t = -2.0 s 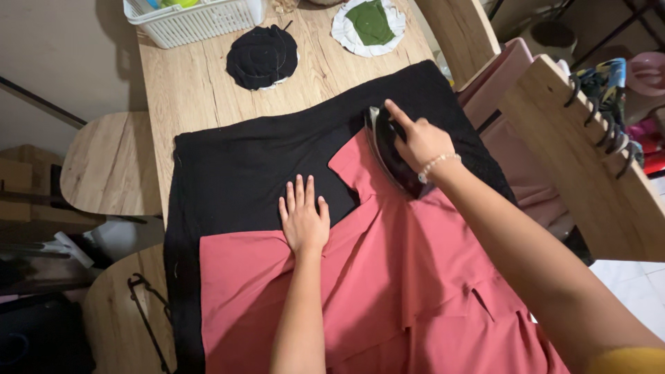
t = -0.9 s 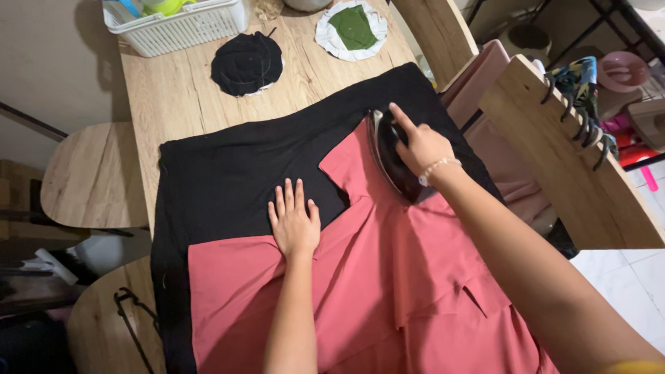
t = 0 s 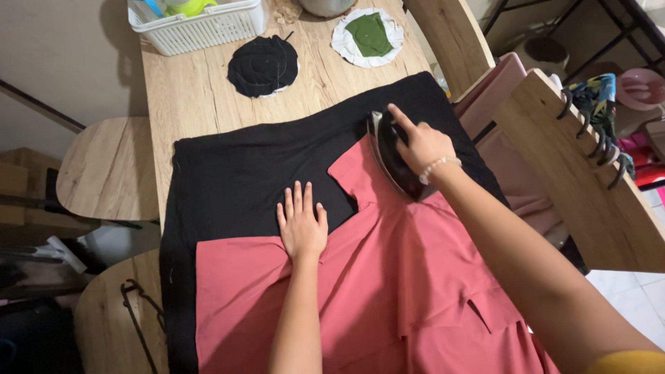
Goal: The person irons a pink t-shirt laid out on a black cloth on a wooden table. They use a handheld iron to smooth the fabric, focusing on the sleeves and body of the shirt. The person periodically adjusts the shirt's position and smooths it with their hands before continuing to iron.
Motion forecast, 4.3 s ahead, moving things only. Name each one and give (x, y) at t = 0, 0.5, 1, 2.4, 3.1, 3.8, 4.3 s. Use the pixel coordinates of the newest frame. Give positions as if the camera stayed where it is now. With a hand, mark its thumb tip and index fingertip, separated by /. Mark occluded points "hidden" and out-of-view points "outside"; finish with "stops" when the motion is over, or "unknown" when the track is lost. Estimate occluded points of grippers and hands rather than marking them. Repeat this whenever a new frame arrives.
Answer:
black handheld iron: (398, 155) (426, 238) (373, 172) (383, 202) (351, 176) (410, 233) (370, 176)
left hand: (318, 207)/(306, 184) (316, 207)/(305, 186) (316, 208)/(304, 185) (306, 211)/(288, 188) (304, 209)/(285, 188) (301, 215)/(287, 191) (306, 213)/(292, 190)
right hand: (398, 142)/(391, 105) (430, 235)/(421, 193) (373, 160)/(360, 123) (390, 200)/(368, 164) (353, 168)/(332, 131) (413, 230)/(399, 188) (371, 167)/(359, 128)

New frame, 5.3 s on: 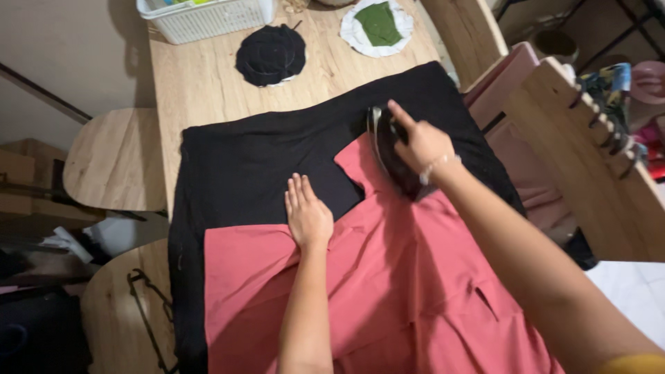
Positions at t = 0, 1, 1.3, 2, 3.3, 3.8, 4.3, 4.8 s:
black handheld iron: (396, 152) (409, 142) (452, 210) (407, 145) (407, 149) (464, 238) (387, 157) (423, 207)
right hand: (398, 145)/(391, 104) (412, 132)/(405, 90) (457, 206)/(451, 163) (412, 136)/(403, 96) (411, 139)/(402, 99) (471, 239)/(460, 193) (389, 150)/(370, 109) (427, 205)/(410, 164)

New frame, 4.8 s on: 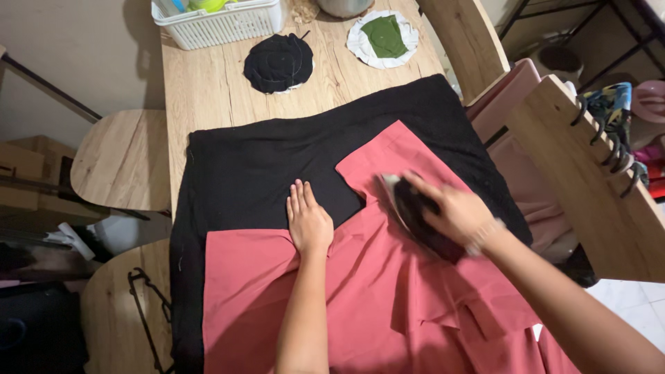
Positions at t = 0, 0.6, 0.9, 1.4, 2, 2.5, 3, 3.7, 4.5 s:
black handheld iron: (422, 216) (378, 185) (365, 176) (461, 247) (378, 160) (454, 229) (417, 154) (443, 36) (411, 42)
right hand: (426, 214)/(409, 173) (381, 177)/(359, 141) (371, 167)/(350, 129) (471, 249)/(453, 204) (381, 150)/(368, 112) (463, 231)/(453, 185) (413, 148)/(417, 104) (456, 42)/(464, 18) (418, 64)/(426, 42)

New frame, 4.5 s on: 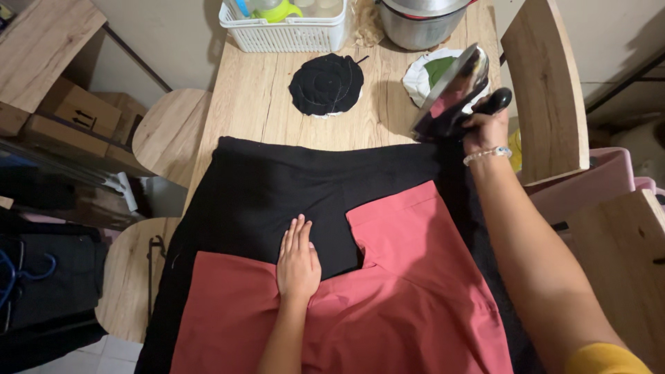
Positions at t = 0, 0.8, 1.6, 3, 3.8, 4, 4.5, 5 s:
pink t-shirt: (355, 330) (355, 330) (363, 352) outside (358, 355) (364, 354) outside (348, 362)
left hand: (308, 244)/(306, 221) (312, 247)/(310, 223) outside outside outside (171, 306)/(173, 296) (190, 273)/(199, 256) (148, 224)/(149, 228)
right hand: (468, 120)/(485, 99) (519, 272)/(545, 248) outside outside outside outside (381, 292)/(351, 263) (432, 202)/(440, 189)

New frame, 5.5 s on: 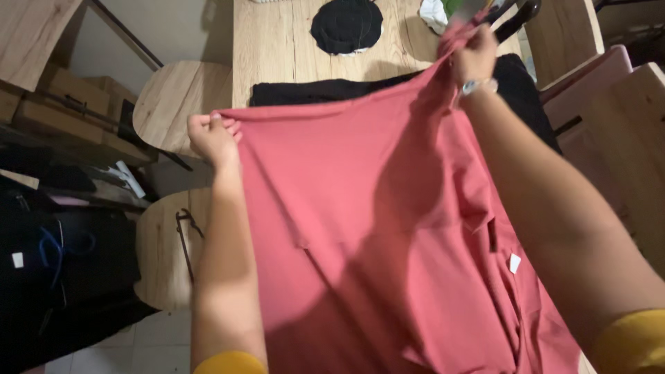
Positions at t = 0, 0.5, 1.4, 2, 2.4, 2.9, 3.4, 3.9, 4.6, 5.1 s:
pink t-shirt: (395, 234) (394, 248) (426, 273) (423, 277) (418, 277) (415, 275) (436, 262) (441, 265) (431, 258) (421, 266)
left hand: (215, 115)/(216, 120) (252, 226)/(252, 216) (251, 339)/(244, 332) (240, 350)/(237, 349) (231, 357)/(225, 350) (346, 275)/(345, 264) (527, 158)/(539, 157) (521, 142)/(522, 144) (525, 153)/(545, 130) (327, 305)/(310, 284)
right hand: (458, 46)/(460, 39) (497, 180)/(506, 146) (647, 300)/(663, 306) (628, 311)/(650, 319) (628, 306)/(645, 307) (626, 292)/(621, 277) (600, 218)/(589, 214) (588, 230)/(591, 248) (591, 225)/(590, 231) (589, 225)/(605, 217)

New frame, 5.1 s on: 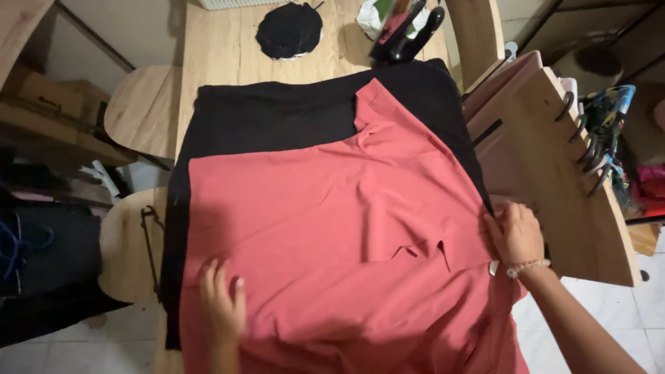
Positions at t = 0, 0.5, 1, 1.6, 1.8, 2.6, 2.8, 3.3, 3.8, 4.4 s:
pink t-shirt: (348, 255) (354, 256) (358, 254) (364, 252) (365, 252) (367, 252) (366, 256) (361, 261) stops
left hand: (239, 281)/(224, 262) (199, 280)/(197, 266) (191, 276)/(190, 269) (194, 286)/(192, 288) (189, 292)/(189, 293) (198, 251)/(201, 254) (195, 256)/(196, 259) (208, 241)/(196, 229) (253, 203)/(234, 180) (229, 190)/(211, 169)
right hand: (486, 216)/(501, 209) (457, 243)/(449, 231) (504, 248)/(503, 237) (501, 275)/(561, 295) (498, 284)/(548, 298) (507, 292)/(527, 303) (520, 296)/(538, 308) (452, 274)/(461, 269) (318, 231)/(331, 199) (439, 186)/(466, 165)

